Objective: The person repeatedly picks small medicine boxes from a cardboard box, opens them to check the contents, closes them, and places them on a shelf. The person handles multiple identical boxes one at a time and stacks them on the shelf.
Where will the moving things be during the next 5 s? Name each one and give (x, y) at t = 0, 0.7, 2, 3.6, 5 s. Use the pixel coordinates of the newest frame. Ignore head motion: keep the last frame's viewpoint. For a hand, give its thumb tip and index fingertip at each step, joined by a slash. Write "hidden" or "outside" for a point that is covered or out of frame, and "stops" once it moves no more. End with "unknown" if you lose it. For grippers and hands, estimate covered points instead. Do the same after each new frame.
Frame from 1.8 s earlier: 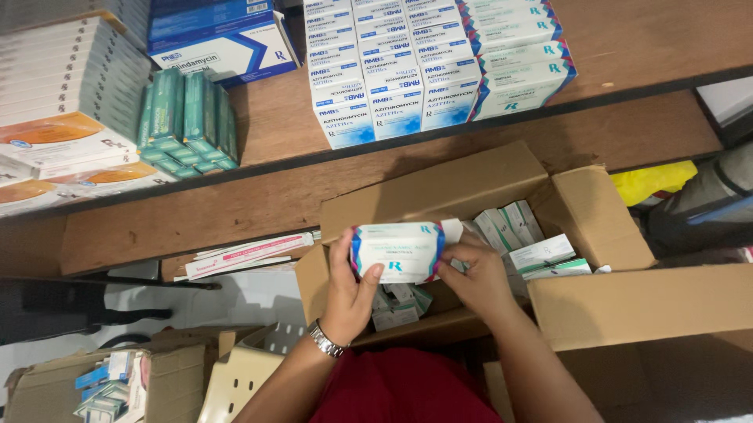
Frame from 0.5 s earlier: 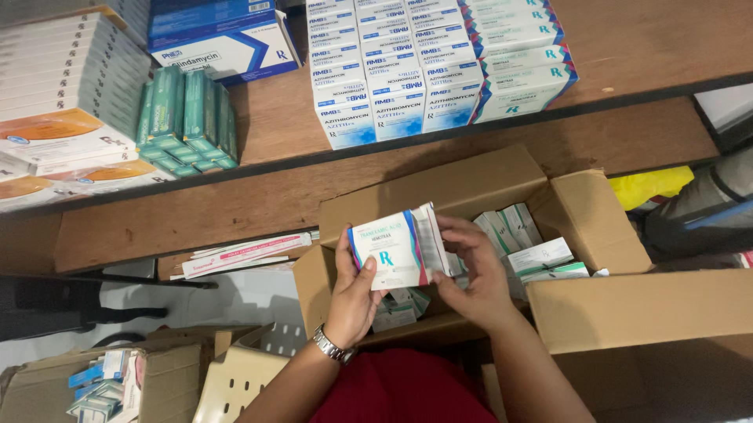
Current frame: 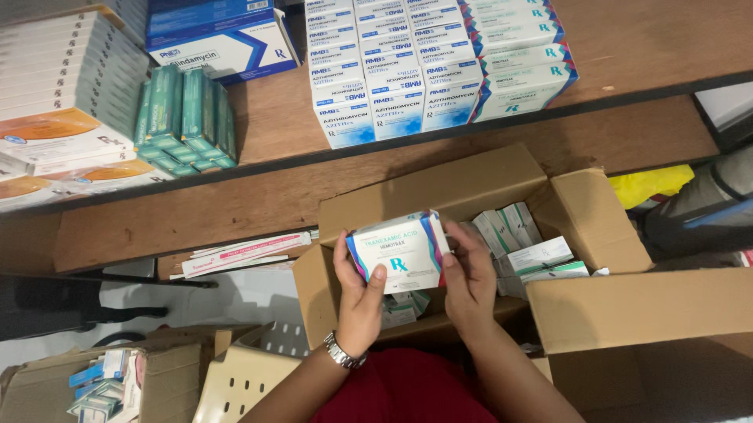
white and blue Hemotrax medicine box: hidden hidden hidden (471, 281) (476, 302)
left hand: (380, 267)/(347, 232) (379, 268)/(341, 234) (389, 285)/(352, 241) (365, 300)/(345, 267) (325, 320)/(327, 303)
right hand: (447, 257)/(448, 226) (440, 243)/(439, 224) (399, 272)/(450, 195) unknown

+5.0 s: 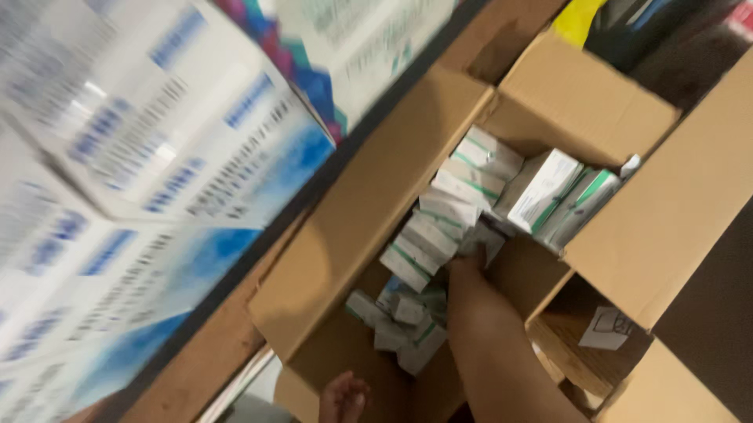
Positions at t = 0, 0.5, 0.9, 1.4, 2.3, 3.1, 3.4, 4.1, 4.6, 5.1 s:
white and blue Hemotrax medicine box: (482, 242) (473, 252) (434, 235) (399, 318) (347, 333) (306, 346) (302, 355) (288, 365) (303, 351) (310, 356)
white and blue Hemotrax medicine box: hidden hidden (446, 220) (385, 261) (312, 285) (254, 307) (260, 303) (209, 359) (221, 351) (227, 345)
left hand: (360, 380)/(349, 361) (355, 384)/(342, 363) (387, 349)/(345, 314) (375, 313)/(353, 280) (304, 360)/(295, 316) (264, 374)/(259, 331) (260, 386)/(265, 329) outside/(225, 408) (278, 422)/(239, 389) outside/(247, 383)
right hand: (453, 238)/(468, 243) (451, 240)/(469, 247) (430, 240)/(448, 230) (463, 326)/(448, 241) (406, 306)/(368, 252) (363, 307)/(309, 272) (374, 290)/(319, 265) (335, 352)/(322, 303) (355, 315)/(353, 300) (365, 292)/(333, 261)

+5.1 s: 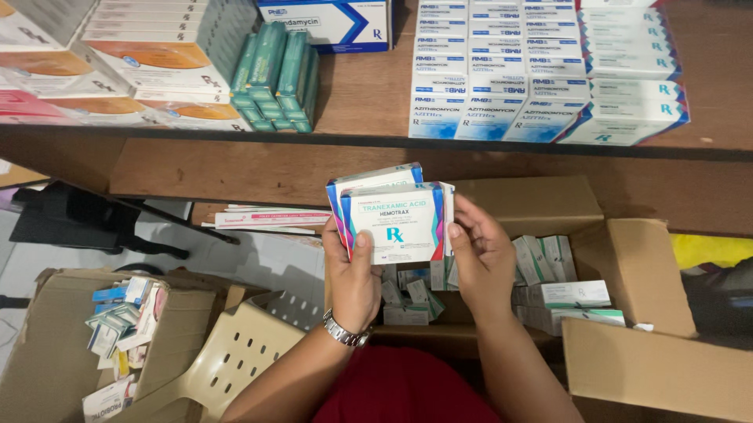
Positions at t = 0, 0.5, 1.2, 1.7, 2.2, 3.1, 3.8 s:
white and blue Hemotrax medicine box: (395, 226) (400, 232) (406, 237) (396, 225) (489, 213) outside outside
white and blue Hemotrax medicine box: (374, 181) (382, 186) (400, 202) (422, 198) (387, 215) (400, 240) (404, 232)
left hand: (363, 234)/(351, 208) (368, 248)/(350, 210) (389, 253)/(371, 223) (377, 240)/(379, 218) (359, 231)/(364, 212) (378, 251)/(366, 227) (375, 241)/(366, 215)
right hand: (454, 226)/(454, 199) (455, 235)/(457, 215) (455, 222)/(455, 217) (443, 232)/(452, 207) (526, 205)/(543, 169) (684, 33)/outside (447, 257)/(461, 223)

